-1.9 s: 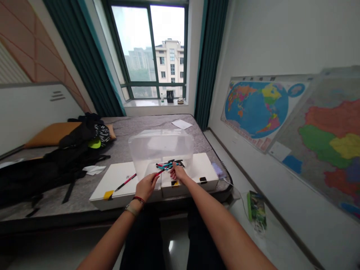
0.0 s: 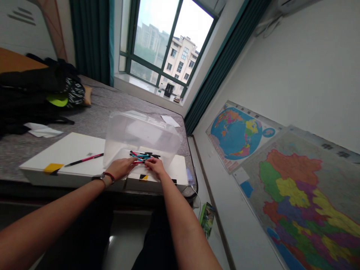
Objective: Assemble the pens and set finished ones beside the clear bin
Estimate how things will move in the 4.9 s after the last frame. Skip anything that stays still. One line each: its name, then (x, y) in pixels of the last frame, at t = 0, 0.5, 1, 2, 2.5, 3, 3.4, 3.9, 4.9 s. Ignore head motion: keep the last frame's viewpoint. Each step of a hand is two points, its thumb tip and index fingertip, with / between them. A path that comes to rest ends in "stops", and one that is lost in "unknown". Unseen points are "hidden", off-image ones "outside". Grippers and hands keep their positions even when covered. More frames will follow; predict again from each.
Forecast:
red pen barrel: (138, 161) (139, 162) (138, 162) (133, 157) (133, 155) (130, 159) hidden hidden (136, 164)
left hand: (136, 165)/(138, 161) (132, 165)/(137, 162) (136, 165)/(136, 164) (134, 161)/(134, 158) (130, 162)/(137, 157) (130, 163)/(134, 158) (131, 163)/(137, 158) (132, 163)/(136, 160) (137, 165)/(132, 165)

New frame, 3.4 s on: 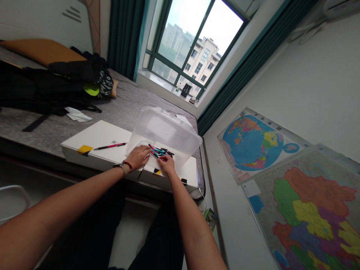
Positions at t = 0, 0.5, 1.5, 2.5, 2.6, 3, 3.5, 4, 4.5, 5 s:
left hand: (149, 156)/(154, 152) (149, 156)/(152, 153) (154, 159)/(148, 158) stops
right hand: (158, 159)/(159, 159) (161, 156)/(160, 160) (160, 157)/(159, 160) (160, 158)/(160, 158) (162, 156)/(161, 160) (160, 157)/(160, 159) (161, 158)/(161, 158) (163, 157)/(164, 156) (165, 156)/(168, 150) (165, 154)/(162, 160)

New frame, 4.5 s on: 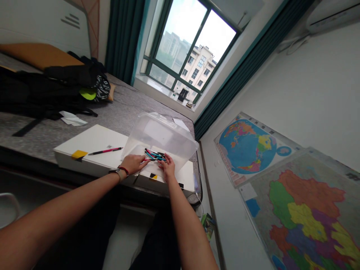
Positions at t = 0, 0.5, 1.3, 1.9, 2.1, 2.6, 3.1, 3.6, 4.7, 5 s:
right hand: (161, 161)/(165, 155) (161, 159)/(159, 165) (154, 165)/(156, 162) (154, 163)/(153, 165) (156, 162)/(153, 164) (154, 165)/(154, 163) (156, 165)/(156, 162) (155, 162)/(155, 164) (156, 165)/(157, 162) (156, 165)/(156, 162)

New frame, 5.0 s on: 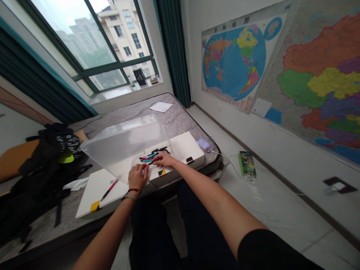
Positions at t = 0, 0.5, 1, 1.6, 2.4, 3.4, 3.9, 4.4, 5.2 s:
red pen barrel: (147, 165) (143, 165) (140, 165) (141, 168) (145, 170) hidden hidden hidden hidden
left hand: (148, 167)/(147, 166) (146, 168)/(146, 165) (141, 167)/(141, 165) (143, 167)/(141, 167) (148, 168)/(146, 169) (145, 167)/(146, 168) (142, 153)/(143, 153) (141, 151)/(143, 154) (147, 167)/(150, 164)
right hand: (152, 165)/(151, 163) (153, 162)/(152, 161) (156, 153)/(158, 153) (155, 156)/(159, 155) (154, 156)/(158, 152) (155, 155)/(158, 156) (155, 155)/(158, 156) (155, 155)/(156, 156) (151, 164)/(153, 162)

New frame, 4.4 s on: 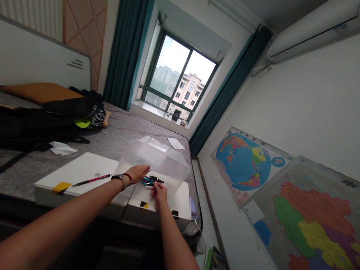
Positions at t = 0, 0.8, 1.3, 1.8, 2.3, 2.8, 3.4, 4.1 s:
red pen barrel: hidden hidden (139, 179) (137, 178) (131, 175) (131, 175) (135, 175) (140, 168)
left hand: (150, 171)/(147, 174) (140, 188)/(143, 187) (137, 184)/(141, 180) (135, 182)/(138, 179) (132, 176)/(134, 174) (134, 174)/(135, 176) (139, 174)/(136, 174) (139, 168)/(141, 167)
right hand: (154, 183)/(153, 184) (146, 189)/(147, 188) (154, 186)/(155, 185) (155, 184)/(157, 183) (155, 183)/(158, 179) (155, 183)/(154, 183) stops

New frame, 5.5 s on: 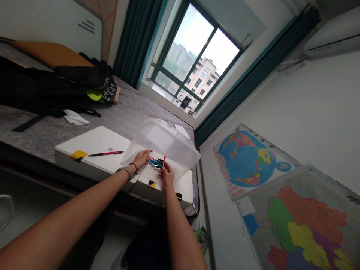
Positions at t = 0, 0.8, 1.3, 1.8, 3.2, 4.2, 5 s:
red and black pen: (106, 154) (106, 154) (106, 154) (106, 154) (106, 154) (112, 147) (155, 168)
left hand: (152, 151)/(153, 152) (155, 153)/(155, 156) (156, 153)/(155, 157) (156, 152)/(156, 157) (147, 156)/(147, 160) (111, 149)/(112, 148) (154, 169)/(155, 169)
right hand: (162, 167)/(165, 163) (164, 171)/(161, 170) (163, 172)/(160, 173) (162, 173)/(158, 172) (155, 172)/(151, 172) (147, 168)/(143, 166) (162, 166)/(158, 174)

